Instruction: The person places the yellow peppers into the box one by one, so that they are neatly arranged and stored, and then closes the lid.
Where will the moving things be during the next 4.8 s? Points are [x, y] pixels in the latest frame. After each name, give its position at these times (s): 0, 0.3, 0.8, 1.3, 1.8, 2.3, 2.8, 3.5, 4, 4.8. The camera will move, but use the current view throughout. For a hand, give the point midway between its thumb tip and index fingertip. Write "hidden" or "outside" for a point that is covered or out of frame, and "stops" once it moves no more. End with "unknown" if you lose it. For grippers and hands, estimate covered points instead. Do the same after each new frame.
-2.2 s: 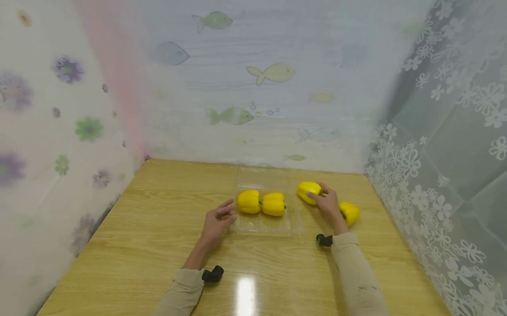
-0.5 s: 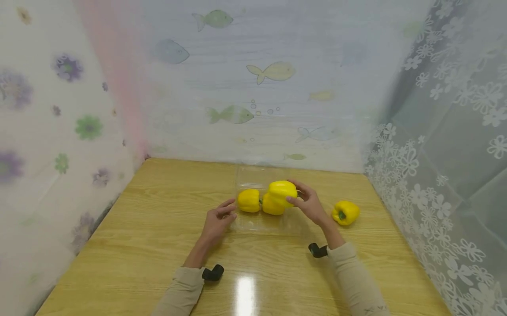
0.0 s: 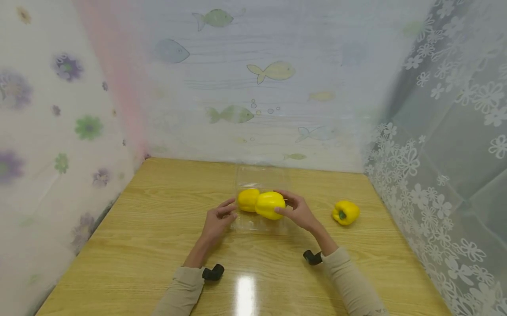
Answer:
yellow bell pepper: [270, 205] [263, 211] [258, 213] [256, 213] [255, 214] [254, 215] [252, 216] stops
right hand: [271, 199] [264, 206] [259, 207] [260, 207] [259, 209] [258, 208] [256, 210] stops

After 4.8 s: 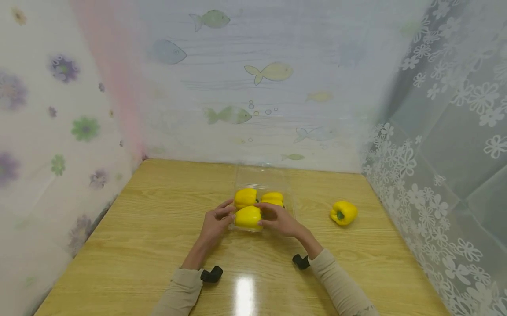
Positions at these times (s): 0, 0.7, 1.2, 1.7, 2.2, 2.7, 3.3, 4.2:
yellow bell pepper: [344, 212] [344, 212] [344, 212] [344, 212] [344, 212] [344, 212] [343, 212] [332, 216]
right hand: [254, 214] [253, 214] [253, 215] [264, 209] [294, 198] [334, 200] [346, 207] [329, 208]

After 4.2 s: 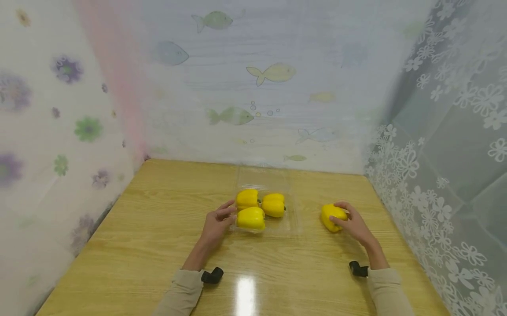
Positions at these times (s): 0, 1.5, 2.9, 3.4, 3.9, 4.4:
yellow bell pepper: [334, 218] [328, 217] [322, 214] [316, 211] [308, 212] [299, 212]
right hand: [331, 210] [328, 213] [322, 211] [317, 210] [309, 211] [302, 211]

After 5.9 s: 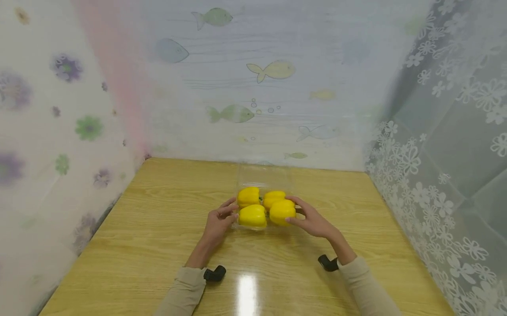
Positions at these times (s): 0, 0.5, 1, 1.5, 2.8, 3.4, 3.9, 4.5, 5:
right hand: [283, 208] [279, 211] [279, 209] [279, 214] [278, 214] [281, 212] [287, 207] [300, 195] [297, 193]

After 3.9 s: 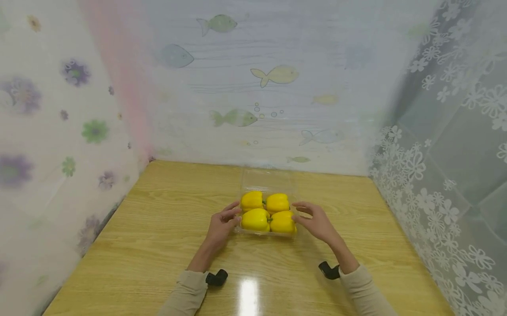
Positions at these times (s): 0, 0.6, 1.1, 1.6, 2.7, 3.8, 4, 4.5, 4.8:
clear plastic box with hinged lid: [269, 210] [269, 209] [270, 209] [269, 209] [270, 208] [270, 201] [269, 199] [269, 199] [272, 204]
right hand: [290, 211] [302, 199] [300, 197] [298, 194] [295, 184] [296, 182] [296, 181] [296, 182] [298, 185]

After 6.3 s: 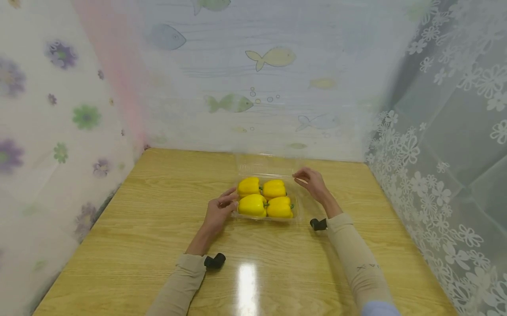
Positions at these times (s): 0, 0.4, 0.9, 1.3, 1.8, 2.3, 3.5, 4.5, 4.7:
left hand: [236, 200] [236, 199] [235, 199] [231, 195] [229, 190] [229, 194] [229, 205] stops
right hand: [296, 171] [295, 172] [298, 178] [298, 181] [296, 192] [297, 202] [296, 207] stops

